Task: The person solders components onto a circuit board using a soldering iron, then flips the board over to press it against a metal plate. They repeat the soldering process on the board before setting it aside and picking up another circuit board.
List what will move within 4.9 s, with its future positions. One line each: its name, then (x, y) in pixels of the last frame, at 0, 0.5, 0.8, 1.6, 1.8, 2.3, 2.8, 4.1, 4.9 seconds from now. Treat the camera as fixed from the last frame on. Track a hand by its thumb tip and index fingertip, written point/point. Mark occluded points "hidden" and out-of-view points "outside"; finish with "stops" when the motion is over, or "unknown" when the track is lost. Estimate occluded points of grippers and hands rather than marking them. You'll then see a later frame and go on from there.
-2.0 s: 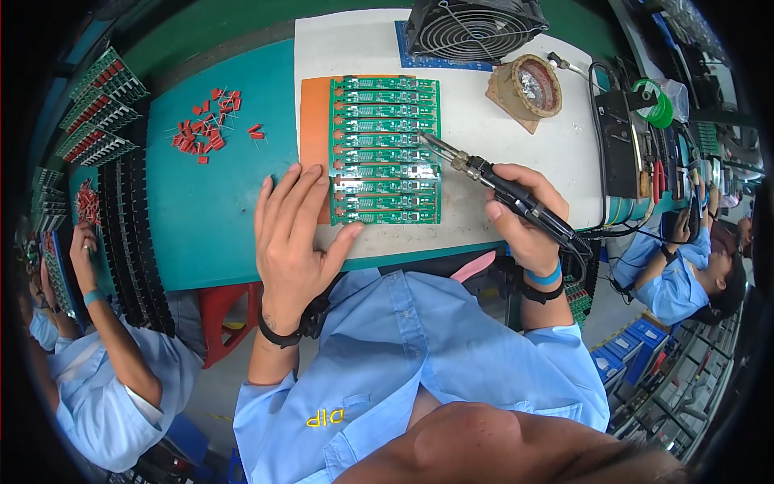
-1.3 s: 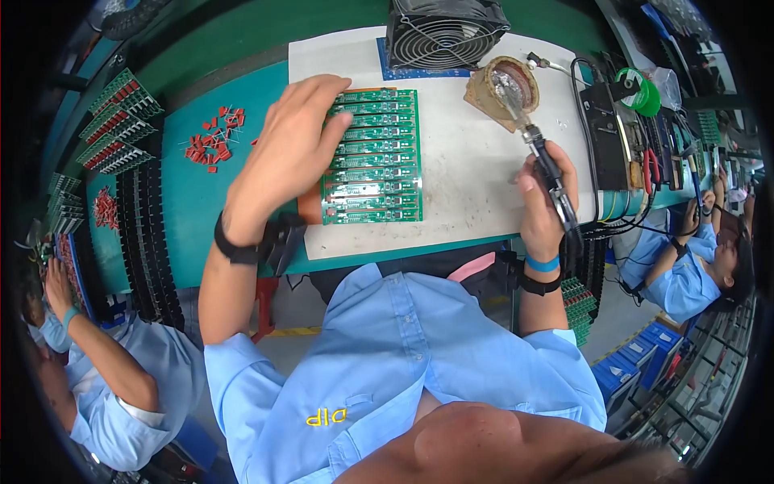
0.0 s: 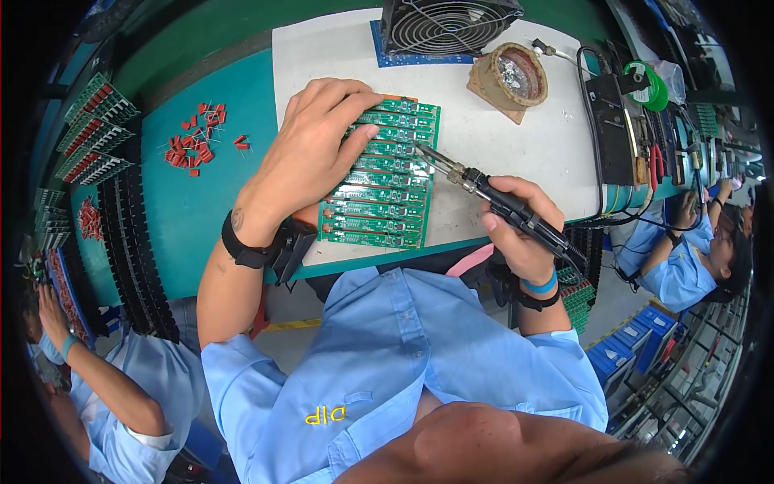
black soldering iron: (498, 201) (509, 195) (503, 187) (558, 144) (549, 155) (503, 185) (526, 178) (506, 171) (559, 154)
green circuit board panel: (380, 174) (380, 174) (380, 174) (381, 173) (380, 173) (379, 174) (378, 174) (379, 172) (378, 210)
orange and silver metal plate: (308, 214) (309, 214) (309, 214) (310, 214) (310, 214) (310, 215) (311, 215) (309, 214) (351, 160)
right hand: (482, 218)/(489, 180) (488, 213)/(497, 175) (483, 202)/(493, 165) (532, 170)/(550, 143) (526, 170)/(545, 144) (482, 202)/(493, 165) (508, 194)/(524, 157) (488, 189)/(496, 149) (530, 163)/(555, 131)

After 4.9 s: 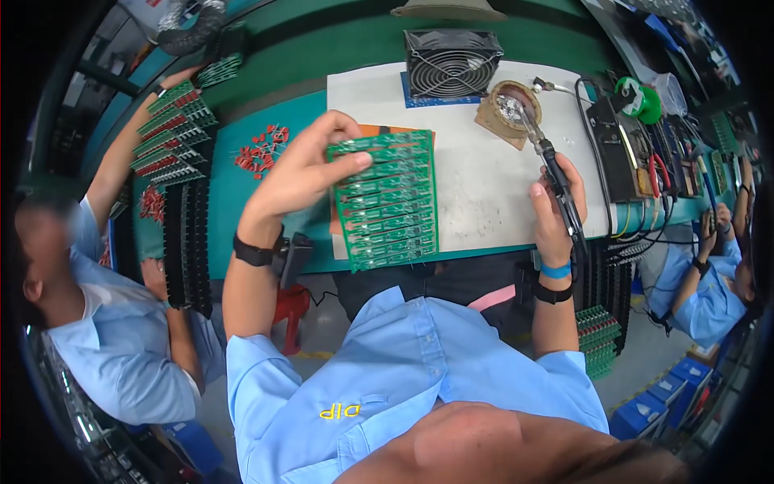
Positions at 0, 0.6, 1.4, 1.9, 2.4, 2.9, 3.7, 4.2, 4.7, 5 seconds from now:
black soldering iron: (553, 169) (544, 163) (561, 138) (543, 118) (530, 124) stops
green circuit board panel: (387, 200) (309, 17) stops
green circuit board panel: (175, 172) (175, 172) (175, 172) (183, 153) (217, 161) (252, 140) (308, 148) (377, 184) (397, 179) (404, 177)
orange and silver metal plate: (363, 132) (363, 132) (363, 132) (363, 132) (380, 184) (398, 219) (520, 149) (443, 163) (454, 151) (459, 149)
left hand: (363, 152)/(361, 136) (296, 49)/(289, 60) (168, 147)/(170, 133) (162, 148)/(165, 140) (210, 124)/(221, 117) (243, 128)/(251, 119) (290, 153)/(292, 135) (360, 184)/(361, 164) (375, 181)/(376, 158) (380, 181)/(380, 158)
right hand: (533, 184)/(554, 154) (529, 184)/(546, 154) (593, 178)/(581, 152) (575, 144)/(542, 124) (349, 187)/(352, 118) (400, 251)/(357, 179) (566, 183)/(566, 144) (446, 175)/(462, 123) (453, 166)/(466, 121) (460, 163)/(470, 117)

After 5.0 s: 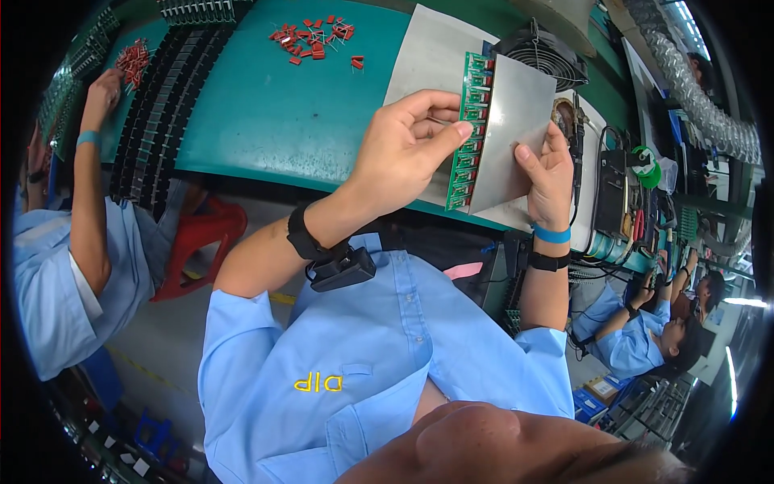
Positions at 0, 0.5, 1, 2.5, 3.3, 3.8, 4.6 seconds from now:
black soldering iron: (578, 148) (578, 148) (578, 148) (593, 168) (560, 208) (555, 209) (554, 210)
green circuit board panel: (473, 133) (464, 127) (506, 163) (469, 143) (452, 138) (450, 138) hidden
orange and silver metal plate: (513, 133) (513, 131) (530, 186) (431, 187) (434, 202) (436, 203) hidden
left hand: (466, 127)/(464, 105) (478, 136)/(464, 108) (464, 101)/(485, 112) (467, 151)/(501, 107) (480, 159)/(498, 130) (478, 157)/(497, 130) unknown
right hand: (515, 146)/(531, 112) (514, 145)/(541, 113) (532, 185)/(552, 181) (593, 184)/(580, 159) (537, 223)/(544, 204) (533, 223)/(539, 206) (530, 226)/(539, 208)

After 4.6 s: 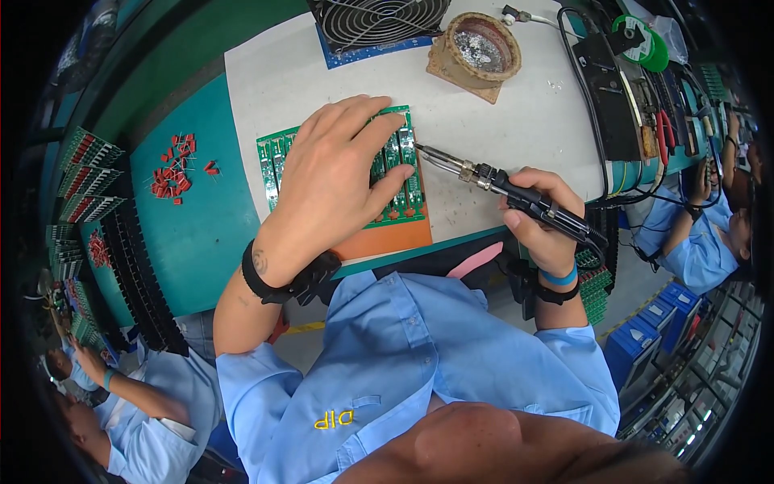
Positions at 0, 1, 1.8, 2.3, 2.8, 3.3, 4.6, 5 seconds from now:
black soldering iron: (515, 192) (513, 206) (496, 202) (496, 200) (502, 201) (487, 205) (538, 183) (492, 208)
right hand: (501, 215)/(510, 178) (504, 238)/(518, 193) (484, 219)/(490, 185) (484, 219)/(489, 185) (489, 220)/(495, 183) (478, 224)/(483, 188) (493, 196)/(504, 157) (487, 224)/(497, 185)

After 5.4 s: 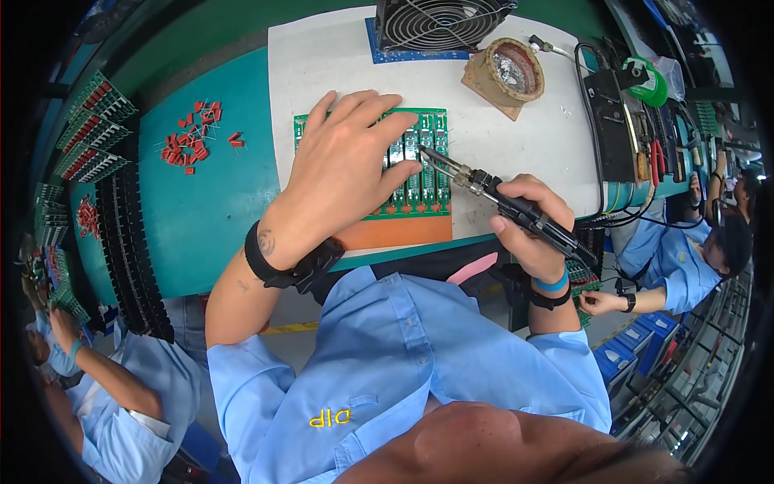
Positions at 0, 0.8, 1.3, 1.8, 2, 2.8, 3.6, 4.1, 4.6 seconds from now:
black soldering iron: (503, 200) (535, 194) (515, 204) (494, 199) (492, 198) (506, 201) (482, 200) (531, 190) (479, 204)
left hand: (406, 164)/(407, 121) (408, 165)/(409, 122) (403, 162)/(406, 116) (388, 163)/(390, 118) (390, 163)/(392, 118) (390, 161)/(392, 116) (374, 163)/(374, 121) (374, 161)/(374, 117) (359, 162)/(361, 116)
right hand: (491, 222)/(499, 188) (513, 212)/(527, 176) (507, 227)/(523, 186) (480, 220)/(488, 187) (480, 219)/(488, 186) (488, 228)/(500, 191) (468, 220)/(473, 186) (498, 202)/(515, 166) (465, 225)/(475, 192)

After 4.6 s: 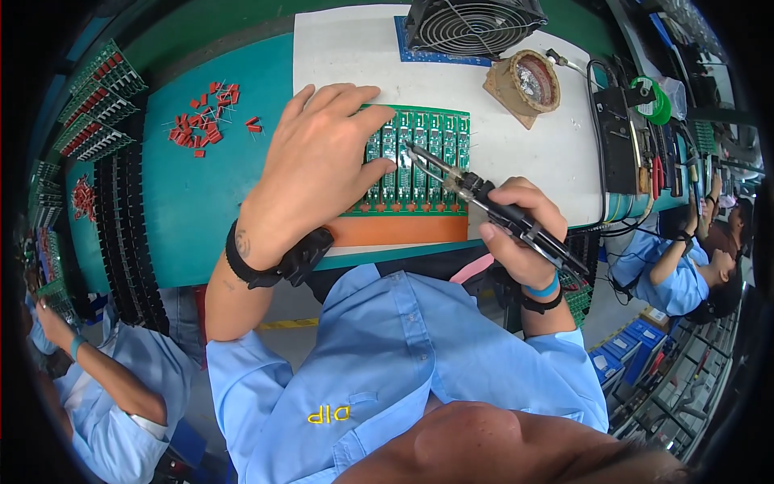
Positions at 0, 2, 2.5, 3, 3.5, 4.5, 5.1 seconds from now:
black soldering iron: (496, 207) hidden (476, 205) (548, 176) (507, 224) (467, 199) (469, 222)

